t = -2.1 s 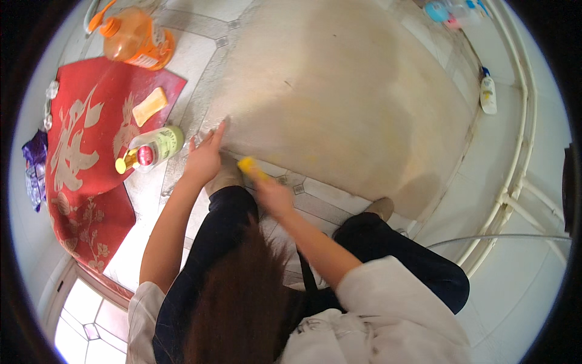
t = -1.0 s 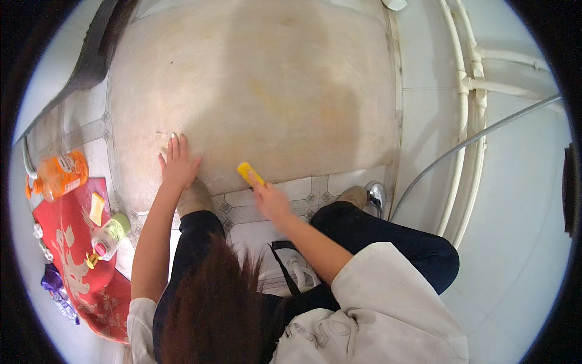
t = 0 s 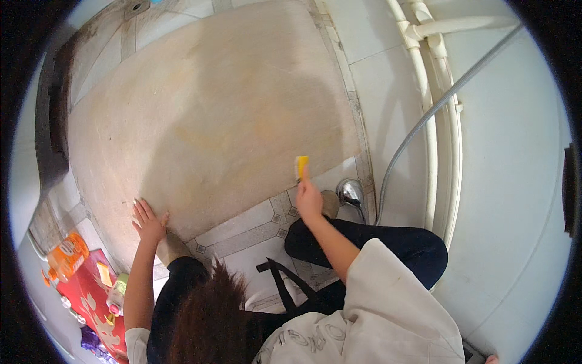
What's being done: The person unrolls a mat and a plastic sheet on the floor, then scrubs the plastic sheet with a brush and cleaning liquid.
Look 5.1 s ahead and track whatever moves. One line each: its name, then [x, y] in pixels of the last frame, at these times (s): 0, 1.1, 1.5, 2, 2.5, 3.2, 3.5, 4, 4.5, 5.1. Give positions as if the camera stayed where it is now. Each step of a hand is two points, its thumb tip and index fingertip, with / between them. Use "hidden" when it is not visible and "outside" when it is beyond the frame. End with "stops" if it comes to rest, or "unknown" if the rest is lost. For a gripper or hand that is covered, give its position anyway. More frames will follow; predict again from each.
yellow scrub brush: [302, 171] [314, 73] [339, 87] [339, 65] [331, 43] [316, 14] [142, 61] [320, 20] [271, 6] [255, 15]
right hand: [301, 185]/[307, 167] [313, 82]/[319, 81] [330, 93]/[341, 88] [327, 69]/[335, 67] [321, 44]/[329, 44] [303, 16]/[305, 25] [150, 65]/[159, 70] [309, 25]/[313, 27] [275, 13]/[279, 10] [256, 23]/[261, 28]

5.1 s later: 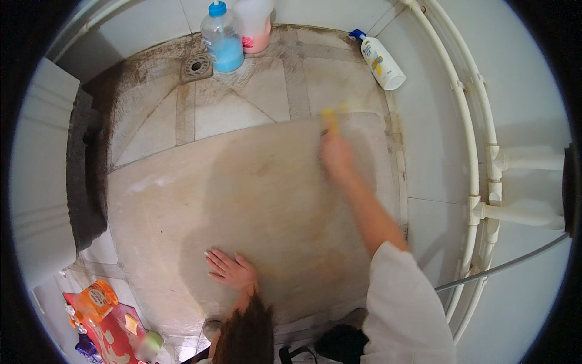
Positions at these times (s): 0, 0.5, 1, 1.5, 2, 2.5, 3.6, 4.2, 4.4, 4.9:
yellow scrub brush: [330, 125] [355, 148] [183, 200] [238, 193] [212, 181] [220, 176] [117, 187] [150, 168] [117, 201] [298, 170]
right hand: [330, 138]/[333, 142] [346, 162]/[346, 163] [190, 214]/[194, 199] [284, 232]/[295, 211] [281, 233]/[289, 212] [281, 235]/[291, 212] [288, 234]/[296, 211] [287, 235]/[296, 213] stops

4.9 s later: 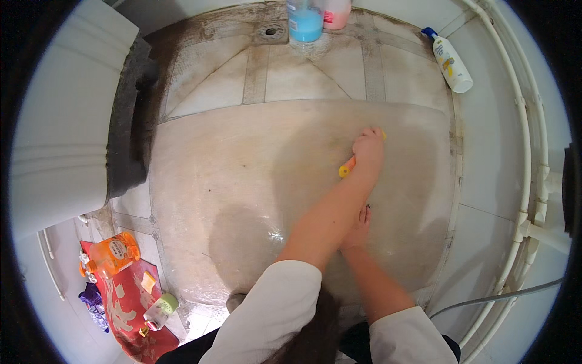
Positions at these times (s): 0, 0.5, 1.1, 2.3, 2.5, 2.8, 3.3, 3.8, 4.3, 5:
yellow scrub brush: [364, 152] [169, 149] [380, 145] [227, 169] [154, 222] [162, 223] [274, 132] [163, 142] [326, 152] [172, 127]
left hand: [365, 136]/[361, 126] [176, 141]/[166, 149] [389, 134]/[384, 125] [236, 159]/[226, 157] [162, 212]/[157, 219] [165, 214]/[160, 225] [280, 123]/[272, 115] [179, 131]/[167, 138] [334, 141]/[325, 134] [181, 121]/[171, 129]

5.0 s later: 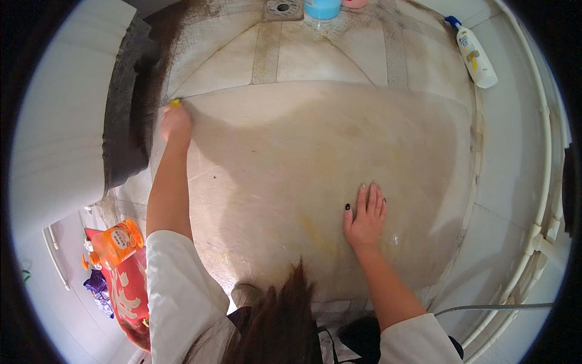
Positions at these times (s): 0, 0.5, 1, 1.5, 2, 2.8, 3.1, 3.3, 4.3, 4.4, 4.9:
yellow scrub brush: [174, 110] [309, 190] [230, 108] [229, 141] [314, 167] [347, 150] [323, 135] [310, 117] [416, 92] [467, 127] [462, 182]
left hand: [183, 103]/[172, 112] [326, 188]/[324, 178] [257, 103]/[243, 94] [241, 138]/[230, 126] [323, 159]/[302, 142] unknown

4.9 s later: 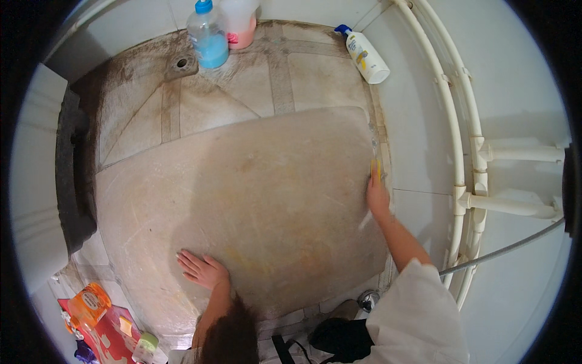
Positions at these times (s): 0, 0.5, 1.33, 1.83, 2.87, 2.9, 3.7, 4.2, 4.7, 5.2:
yellow scrub brush: [376, 175] [227, 134] [196, 194] [272, 217] [266, 259] [264, 268] [155, 300] [237, 315] [176, 322] [163, 316]
right hand: [371, 179]/[377, 163] [235, 132]/[247, 138] [204, 208]/[198, 186] [276, 231]/[269, 215] [274, 272]/[267, 256] [273, 279]/[264, 264] [162, 303]/[153, 294] [245, 317]/[225, 318] [189, 325]/[174, 322] [171, 320]/[167, 310]

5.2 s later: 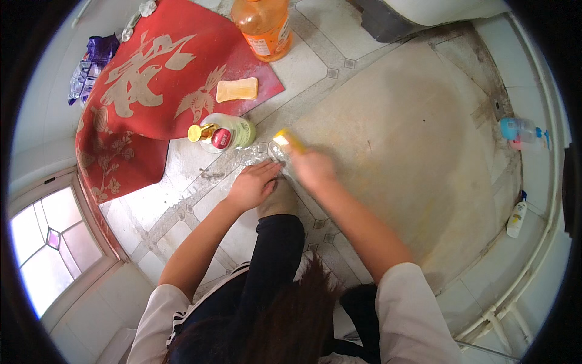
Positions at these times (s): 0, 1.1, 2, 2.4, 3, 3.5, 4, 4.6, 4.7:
yellow scrub brush: [291, 144] [314, 123] [446, 113] [351, 193] [351, 215] [439, 155] [396, 207] [393, 239] [409, 227]
left hand: [270, 184]/[276, 169] [288, 171]/[282, 163] [271, 192]/[274, 169] [274, 193]/[278, 168] [280, 188]/[284, 162] [300, 185]/[305, 160] [297, 186]/[300, 161] [320, 191]/[330, 160] [340, 188]/[349, 151]
right hand: [297, 158]/[300, 145] [324, 120]/[339, 131] [439, 119]/[439, 117] [361, 199]/[362, 200] [359, 227]/[357, 212] [439, 167]/[440, 159] [401, 217]/[400, 210] [398, 252]/[395, 235] [411, 240]/[411, 224]

